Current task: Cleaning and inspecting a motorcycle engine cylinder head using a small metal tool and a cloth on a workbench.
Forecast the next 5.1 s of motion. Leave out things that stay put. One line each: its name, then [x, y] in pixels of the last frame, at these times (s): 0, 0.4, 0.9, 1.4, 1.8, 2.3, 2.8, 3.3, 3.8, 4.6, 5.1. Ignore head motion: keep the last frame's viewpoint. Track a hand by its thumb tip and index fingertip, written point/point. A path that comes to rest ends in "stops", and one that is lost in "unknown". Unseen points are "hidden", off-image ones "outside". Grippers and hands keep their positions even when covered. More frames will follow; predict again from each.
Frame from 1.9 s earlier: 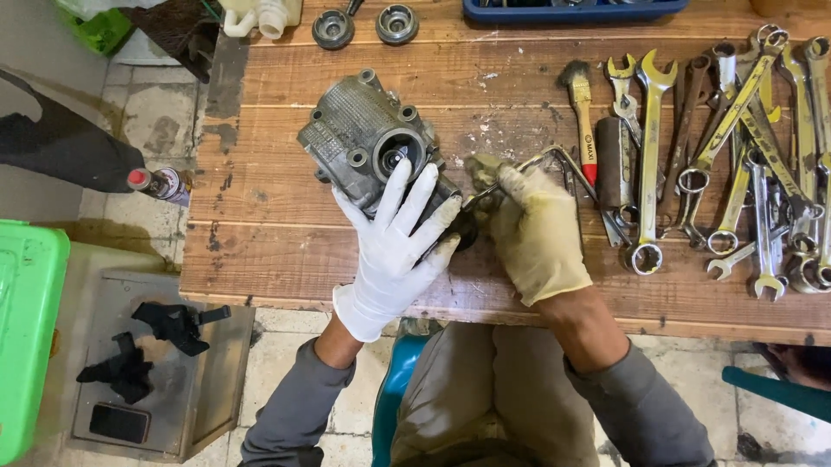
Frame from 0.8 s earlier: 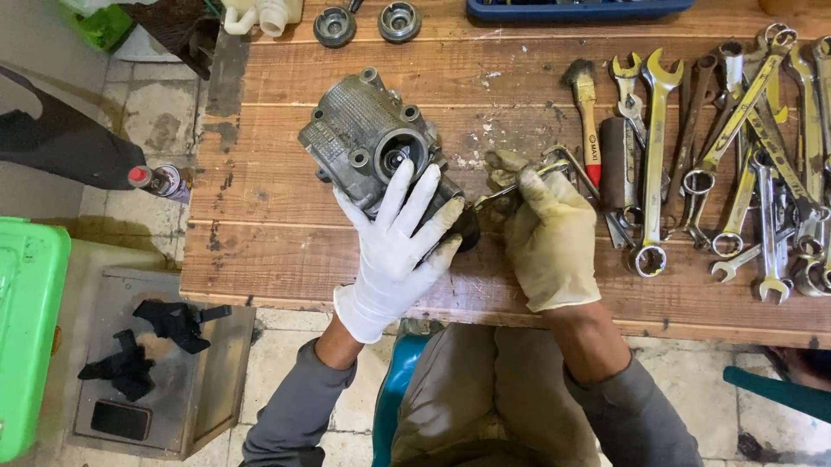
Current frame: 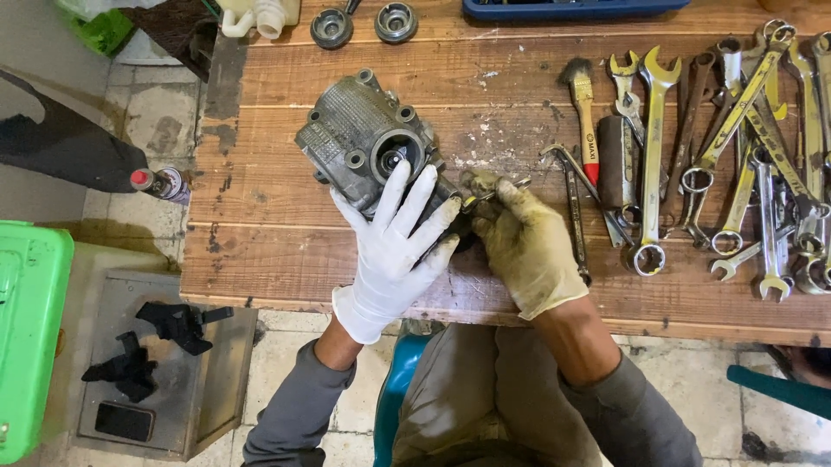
small metal combination wrench: [495, 193] [497, 164] [402, 236] [402, 250] [403, 254] [392, 262] [531, 188] [505, 193] [503, 186] [491, 181] [500, 207]
left hand: [452, 234]/[459, 204] [448, 235]/[457, 207] [450, 238]/[440, 185] [449, 227]/[447, 186] [449, 231]/[454, 200] [356, 215]/[396, 168] [450, 234]/[459, 205] [453, 234]/[461, 204] [452, 235]/[460, 203] [450, 236]/[456, 206] [470, 211]/[491, 188]
right hand: [502, 186]/[488, 174] [484, 170]/[472, 143] [424, 228]/[388, 197] [417, 240]/[387, 201] [404, 257]/[390, 212] [399, 270]/[384, 253] [551, 169]/[546, 160] [526, 176]/[523, 169] [522, 164]/[507, 146] [478, 186]/[471, 137] [499, 222]/[500, 194]

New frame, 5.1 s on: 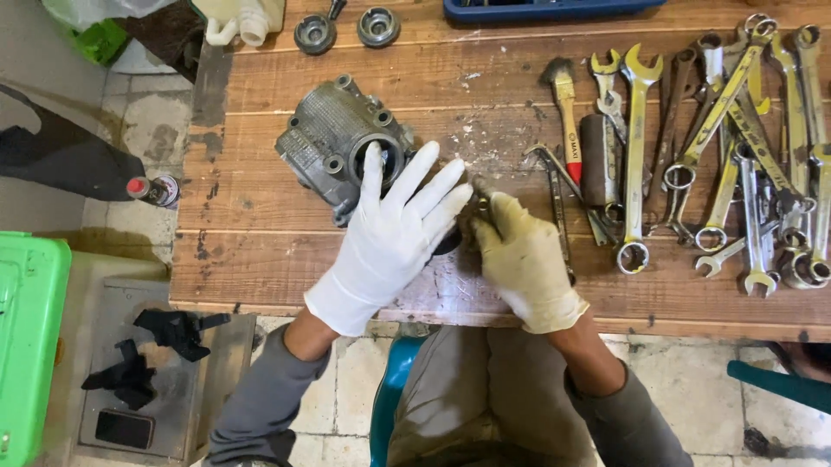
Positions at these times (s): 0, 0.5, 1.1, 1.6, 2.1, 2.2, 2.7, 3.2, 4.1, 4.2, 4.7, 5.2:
left hand: [448, 213]/[466, 189] [430, 202]/[458, 198] [457, 214]/[457, 202] [456, 211]/[459, 198] [462, 210]/[463, 197] [463, 211]/[466, 194] [456, 222]/[462, 201] [458, 218]/[452, 205] [457, 227]/[467, 198] [456, 227]/[464, 202] [456, 228]/[446, 211] [462, 222]/[455, 202]
right hand: [479, 222]/[480, 195] [473, 229]/[478, 209] stops

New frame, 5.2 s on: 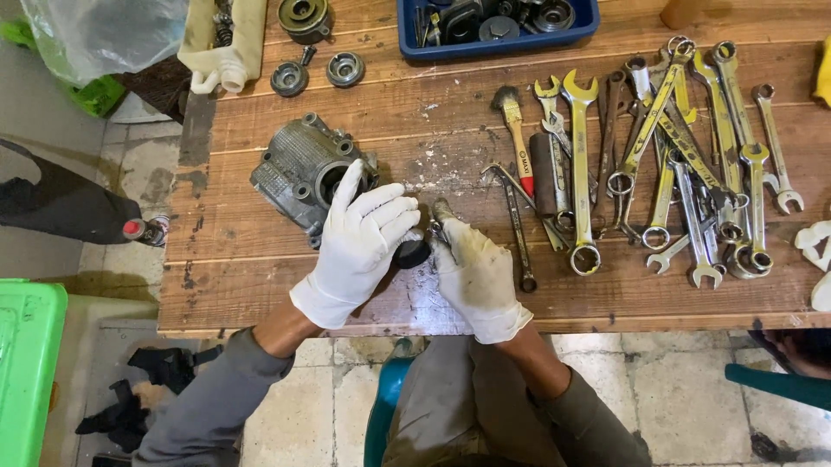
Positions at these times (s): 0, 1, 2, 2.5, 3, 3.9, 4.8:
small metal combination wrench: [439, 233] [438, 234] [439, 236] [440, 236] [437, 235] [470, 216] [443, 212]
left hand: [421, 235]/[414, 218] [415, 237]/[411, 229] [417, 243]/[426, 207] [407, 233]/[412, 217] [399, 228]/[411, 219] [409, 235]/[410, 216] [409, 234]/[402, 198]
right hand: [436, 244]/[439, 226] [437, 249]/[443, 229] [436, 247]/[439, 227] [434, 246]/[439, 226] [434, 246]/[438, 231] [461, 213]/[461, 208] [465, 200]/[456, 189]

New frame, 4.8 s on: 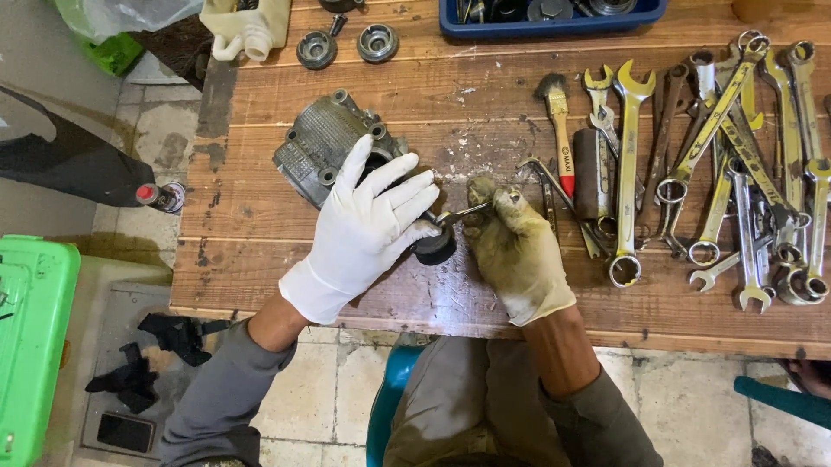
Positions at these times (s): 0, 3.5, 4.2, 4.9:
small metal combination wrench: [475, 209] hidden [503, 289] [502, 292]
left hand: [441, 231]/[436, 193] [437, 217]/[450, 214] [414, 221]/[453, 211] [441, 223]/[447, 209]
right hand: [500, 198]/[491, 185] [619, 362]/[617, 348] [503, 272]/[489, 258] [506, 276]/[495, 263]

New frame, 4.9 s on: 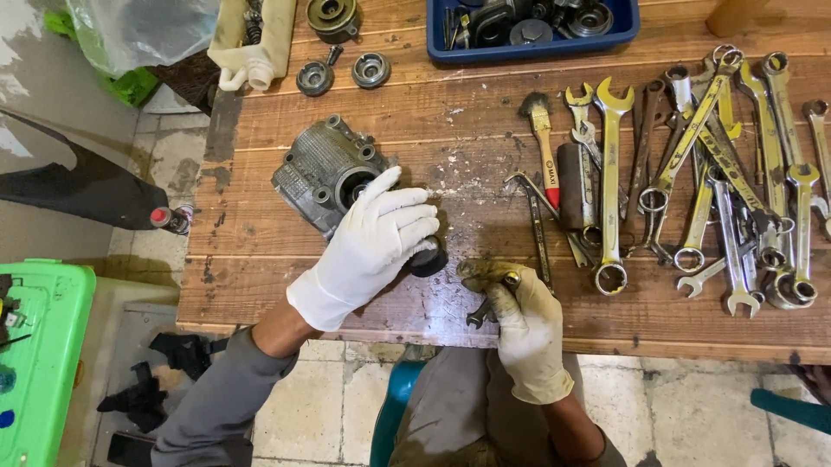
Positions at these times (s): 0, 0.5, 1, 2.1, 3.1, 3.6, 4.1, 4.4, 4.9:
left hand: [431, 235]/[436, 221] [401, 225]/[441, 224] [432, 239]/[438, 222] [425, 239]/[445, 223] [406, 235]/[449, 228] [424, 228]/[440, 227] [430, 247]/[445, 224] [399, 230]/[442, 228] [431, 240]/[439, 223]

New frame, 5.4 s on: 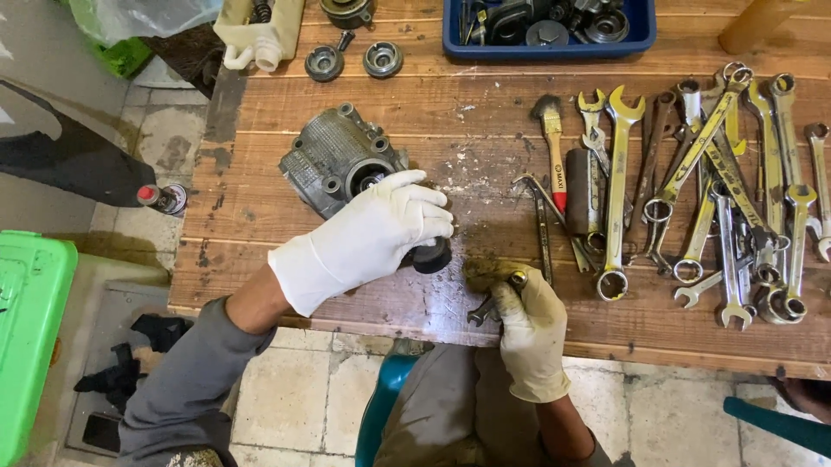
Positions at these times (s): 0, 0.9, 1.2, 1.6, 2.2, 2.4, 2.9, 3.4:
left hand: [411, 230]/[448, 236] [423, 226]/[435, 232] [424, 228]/[437, 232] [433, 236]/[444, 239] [441, 249]/[456, 254] [446, 257]/[459, 258] [389, 137]/[396, 145] [366, 33]/[346, 34]

